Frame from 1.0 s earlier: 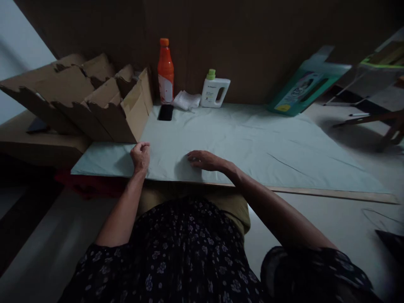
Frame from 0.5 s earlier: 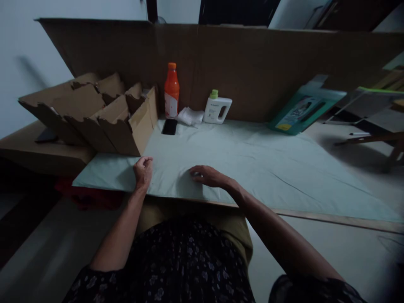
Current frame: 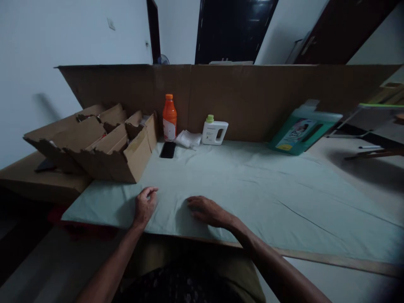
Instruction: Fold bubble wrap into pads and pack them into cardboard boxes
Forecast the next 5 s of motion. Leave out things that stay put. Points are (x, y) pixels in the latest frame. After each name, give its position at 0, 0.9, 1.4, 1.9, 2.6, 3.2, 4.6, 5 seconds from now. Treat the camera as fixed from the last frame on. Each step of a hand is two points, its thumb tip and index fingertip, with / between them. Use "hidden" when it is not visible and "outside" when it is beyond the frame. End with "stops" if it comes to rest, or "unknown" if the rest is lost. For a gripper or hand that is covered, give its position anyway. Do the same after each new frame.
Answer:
bubble wrap piece: hidden hidden hidden hidden (178, 132) (170, 138) stops
left hand: (153, 190)/(157, 188) (186, 170)/(189, 169) (188, 168)/(191, 166) stops
right hand: (194, 213)/(186, 209) (197, 199)/(188, 194) (133, 132)/(129, 134) (120, 140)/(121, 137) (176, 126)/(175, 128) (145, 123)/(144, 123) (111, 130)/(109, 133) (119, 119)/(119, 121)

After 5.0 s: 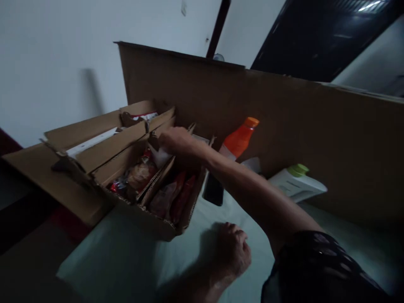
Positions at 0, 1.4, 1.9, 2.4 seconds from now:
right hand: (172, 142)/(171, 144) (214, 136)/(210, 134) unknown

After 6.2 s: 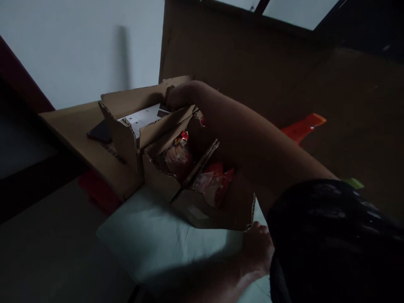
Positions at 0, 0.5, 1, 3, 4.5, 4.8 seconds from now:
bubble wrap piece: hidden hidden hidden (209, 77) (300, 180) hidden

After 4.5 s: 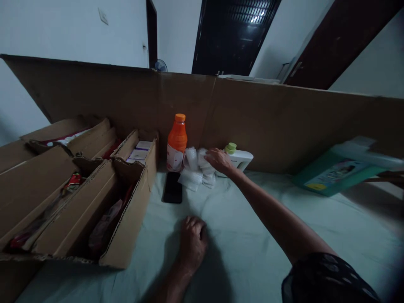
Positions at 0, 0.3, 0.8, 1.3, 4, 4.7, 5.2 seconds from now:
cardboard box with red snack packets: (101, 215) (101, 215) (101, 215) (101, 215) (232, 235) (221, 235) (234, 204)
long bubble wrap strip: hidden hidden hidden hidden (263, 167) (279, 217) (279, 217)
left hand: (200, 230)/(208, 228) (199, 228)/(206, 226) (232, 292)/(222, 256) outside (197, 259)/(185, 237) (198, 263)/(181, 239) (209, 225)/(198, 204)
right hand: (206, 156)/(205, 153) (218, 190)/(214, 184) (227, 279)/(219, 252) outside (269, 185)/(273, 171) (258, 277)/(248, 240) (248, 230)/(247, 219)

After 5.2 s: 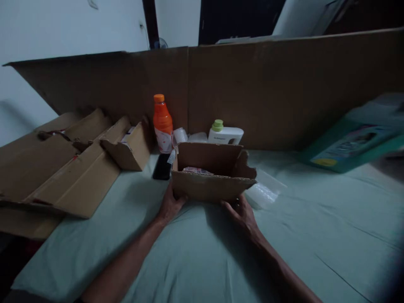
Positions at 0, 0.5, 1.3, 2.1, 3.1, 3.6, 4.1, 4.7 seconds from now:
cardboard box with red snack packets: (208, 175) (199, 171) (196, 174) stops
long bubble wrap strip: (265, 190) (265, 190) (262, 193) outside (201, 248) (190, 244) (192, 246) (201, 235)
left hand: (186, 194)/(180, 178) (176, 190)/(171, 177) (175, 214)/(166, 195) (200, 272)/(218, 250) (158, 248)/(171, 244) (171, 247)/(178, 242) (153, 246)/(153, 238) (154, 225)/(146, 204)
right hand: (223, 200)/(227, 191) (218, 200)/(216, 189) (273, 205)/(268, 205) outside/(270, 292) (274, 261)/(259, 256) (198, 280)/(194, 267) (267, 263)/(270, 255) (257, 233)/(257, 221)

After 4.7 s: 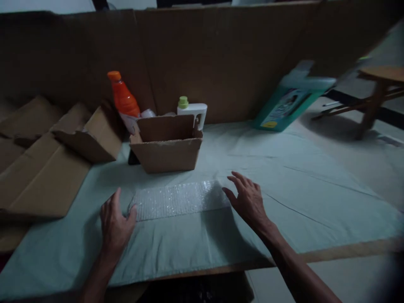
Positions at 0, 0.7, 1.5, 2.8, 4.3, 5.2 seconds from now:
long bubble wrap strip: (180, 199) (174, 199) (194, 234) (183, 220) (178, 221) (173, 244)
left hand: (136, 203)/(124, 186) (134, 212)/(130, 207) (169, 181)/(176, 174) (179, 273)/(178, 248) (169, 233)/(173, 218) (172, 253)/(177, 231)
right hand: (222, 185)/(222, 177) (216, 186)/(214, 177) (239, 282)/(214, 259) (195, 259)/(186, 259) (191, 243)/(185, 229) (179, 248)/(178, 225)

